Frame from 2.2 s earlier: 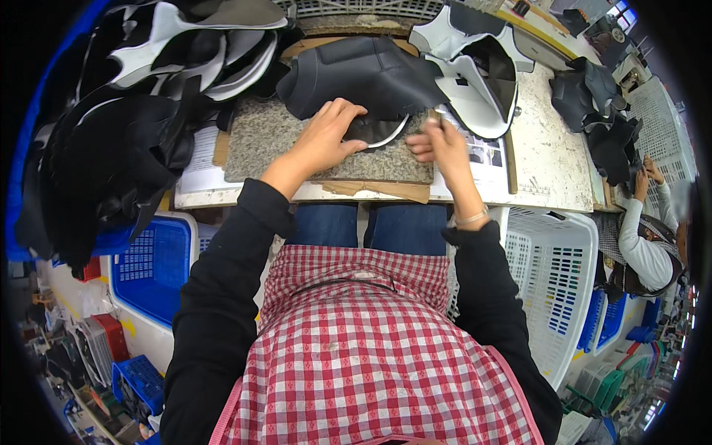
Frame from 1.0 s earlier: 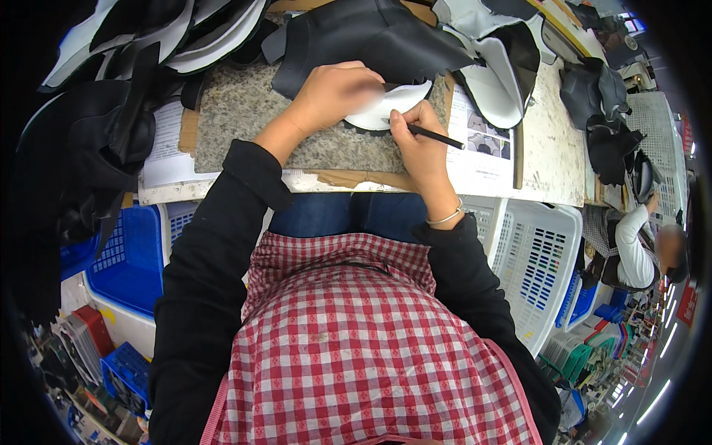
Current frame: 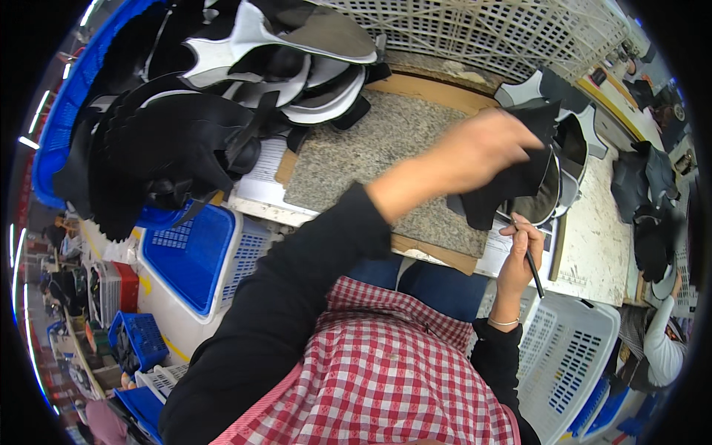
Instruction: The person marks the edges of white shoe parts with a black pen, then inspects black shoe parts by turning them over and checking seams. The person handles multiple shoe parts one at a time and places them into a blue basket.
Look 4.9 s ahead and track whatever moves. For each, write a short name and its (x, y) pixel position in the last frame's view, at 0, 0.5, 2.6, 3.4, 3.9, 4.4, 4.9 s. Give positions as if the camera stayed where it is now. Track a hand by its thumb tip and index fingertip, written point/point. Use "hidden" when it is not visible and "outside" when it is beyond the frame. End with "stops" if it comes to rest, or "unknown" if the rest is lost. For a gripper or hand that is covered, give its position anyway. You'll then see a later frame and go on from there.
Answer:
black pen: (528, 258) (497, 214) (522, 242) (479, 209) (429, 171) (430, 172) (438, 178)
black shoe upper with white lining: (512, 167) (500, 174) stops
black shoe upper with white lining: hidden (272, 26) (512, 57) (498, 111) stops
black shoe upper with white lining: hidden hidden hidden (363, 119) (366, 125) (365, 124) (371, 131)
left hand: (513, 161)/(530, 139) outside outside (359, 167)/(376, 154) (378, 182)/(392, 157) (377, 186)/(391, 158) (350, 139)/(356, 107)
right hand: (521, 229)/(518, 222) (477, 185)/(467, 181) (502, 223)/(498, 229) (447, 193)/(451, 192) (397, 162)/(409, 170) (399, 165)/(410, 174) (404, 165)/(413, 176)

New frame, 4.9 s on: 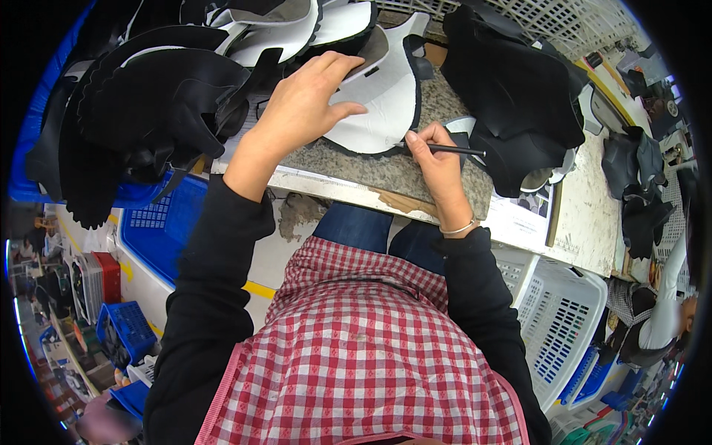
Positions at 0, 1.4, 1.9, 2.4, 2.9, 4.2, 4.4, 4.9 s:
black pen: (443, 148) (611, 174) (426, 131) (425, 131) (442, 137) (405, 163) (387, 150) (381, 155)
black shoe upper with white lining: (373, 95) (382, 71) stops
black shoe upper with white lining: hidden (596, 87) (609, 103) stops
black shoe upper with white lining: (284, 28) (304, 49) (350, 81) (357, 86) (321, 67) stops
black shoe upper with white lining: (156, 106) (156, 106) (156, 106) (156, 106) (156, 106) (280, 120) (292, 125) (293, 128)
left hand: (348, 103)/(357, 68) (361, 96)/(363, 94) (366, 133)/(378, 115) (365, 135)/(378, 107) (170, 154)/(127, 145) (312, 166)/(332, 126) (326, 178)/(340, 137) (328, 176)/(339, 136)
right hand: (406, 133)/(415, 145) (620, 146)/(631, 156) (392, 121)/(403, 129) (389, 124)/(402, 133) (405, 124)/(413, 134) (362, 147)/(365, 143) (345, 146)/(359, 150) (343, 154)/(358, 160)

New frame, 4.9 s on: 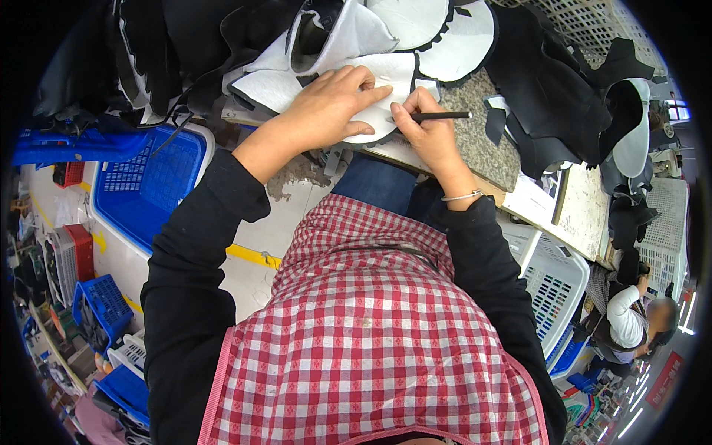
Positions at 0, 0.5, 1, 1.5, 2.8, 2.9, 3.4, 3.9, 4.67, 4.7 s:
black pen: (432, 116) (462, 111) (407, 137) hidden (506, 167) (503, 157) (500, 161) (526, 191) (492, 169) (492, 169)
black shoe upper with white lining: (334, 72) (334, 73) (317, 67) (552, 56) (536, 116) stops
left hand: (367, 128)/(388, 88) (363, 128)/(389, 88) (237, 19)/outside (258, 37)/(252, 9) (447, 129)/(453, 90) (445, 132)/(450, 90) stops
right hand: (391, 108)/(406, 116) (420, 92)/(417, 101) (369, 98)/(397, 95) unknown

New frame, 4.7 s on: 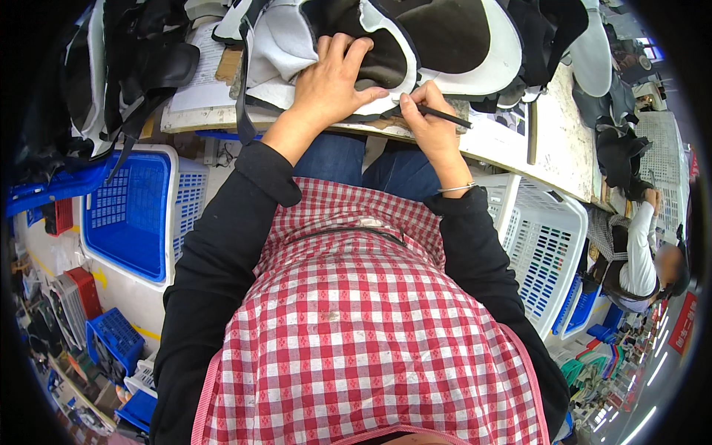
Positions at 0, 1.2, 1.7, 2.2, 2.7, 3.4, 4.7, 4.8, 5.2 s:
black pen: (437, 113) (466, 147) (580, 69) (572, 39) (431, 149) (362, 64) (363, 67) (348, 35) (364, 61)
black shoe upper with white lining: hidden hidden outside (298, 23) (306, 50) (313, 60) hidden hidden hidden
black shoe upper with white lining: (332, 53) (304, 91) (504, 8) (512, 8) outside stops
black shoe upper with white lining: (122, 72) (82, 54) (155, 31) (155, 31) (155, 31) (155, 31) (216, 61) (219, 66) (230, 55)
left hand: (379, 92)/(370, 45) (102, 98)/(106, 83) (295, 38)/outside (263, 92)/(290, 68) (295, 78)/(308, 45) (300, 91)/(317, 42) (222, 92)/(244, 75) (240, 110)/(254, 80) (284, 56)/(276, 46)
right hand: (400, 98)/(413, 103) (415, 64)/(427, 56) (561, 34)/(560, 39) (555, 19)/(556, 22) (342, 106)/(334, 99) (317, 65)/(334, 68) (292, 87)/(308, 80) (291, 43)/(300, 47) (313, 72)/(330, 75)

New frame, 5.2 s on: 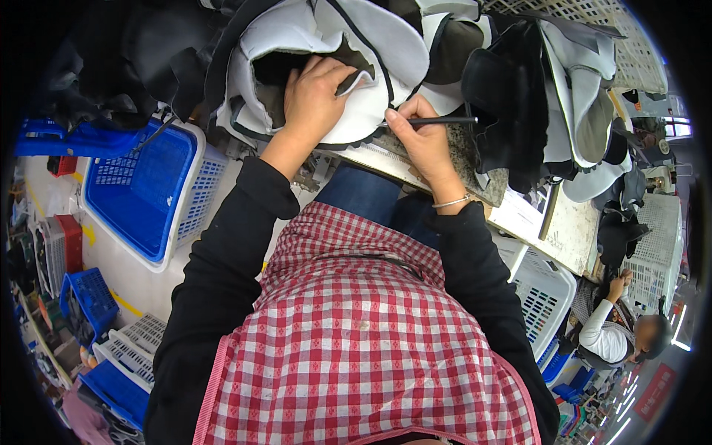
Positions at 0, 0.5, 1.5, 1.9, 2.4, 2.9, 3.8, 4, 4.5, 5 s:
black pen: (434, 120) (422, 118) (526, 99) (530, 145) (469, 87) (468, 90) (437, 124) (435, 124) (442, 131) (433, 125)
black shoe upper with white lining: (317, 72) (317, 74) (239, 25) (430, 13) (434, 40) stops
black shoe upper with white lining: hidden hidden hidden (169, 47) (194, 45) (205, 50) (303, 82) (305, 82) (315, 73) (240, 68)
left hand: (358, 86)/(352, 73) (352, 97)/(354, 76) (229, 33)/(246, 23) (494, 70)/(493, 61) (164, 41)/(139, 45) (249, 59)/(249, 54) (348, 115)/(357, 95) (349, 114)/(358, 94) (371, 124)/(359, 75) (154, 55)/(165, 28)
right hand: (385, 115)/(398, 122) (376, 111)/(391, 118) (515, 50)/(504, 48) (511, 82)/(498, 63) (443, 51)/(430, 52) (443, 53)/(428, 55) (398, 117)/(411, 125) (393, 121)/(407, 127) (409, 118)/(418, 130) (396, 127)/(403, 133)

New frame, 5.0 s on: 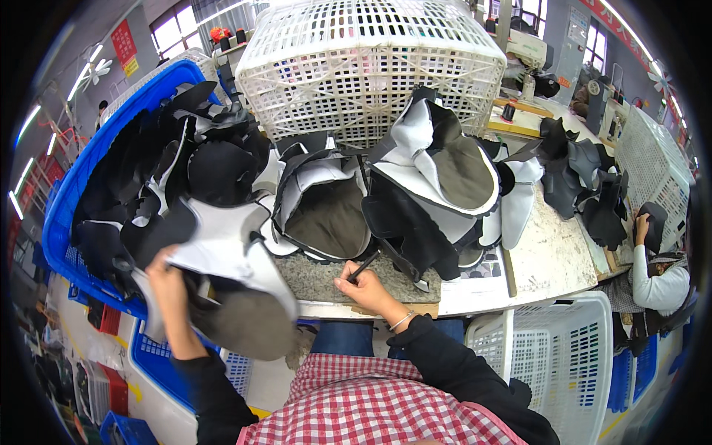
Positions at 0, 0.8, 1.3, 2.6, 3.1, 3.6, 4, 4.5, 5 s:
black pen: (362, 268) (373, 264) (360, 271) (357, 280) (375, 278) (335, 256) (328, 257) (330, 258) (337, 257)
black shoe upper with white lining: (222, 273) (349, 142) stops
black shoe upper with white lining: hidden (104, 264) (110, 249) (445, 169) (445, 169) hidden hidden hidden hidden
black shoe upper with white lining: hidden hidden (176, 259) (222, 235) (252, 257) (270, 253) (274, 260) (273, 262) (274, 255)
left hand: (175, 263)/(177, 247) (233, 189)/(224, 167) (93, 253)/(85, 224) (270, 252)/(273, 250) (306, 277)/(299, 264) (310, 281)/(304, 255) (309, 285)/(304, 261) (309, 286)/(304, 261) (240, 257)/(220, 232)
right hand: (334, 282)/(344, 284) (344, 278)/(354, 281) (335, 284)/(345, 284) (338, 294)/(345, 292) (345, 283)/(349, 284) (308, 264)/(319, 265) (303, 264)/(314, 264) (306, 266)/(316, 267) (310, 264)/(322, 269)

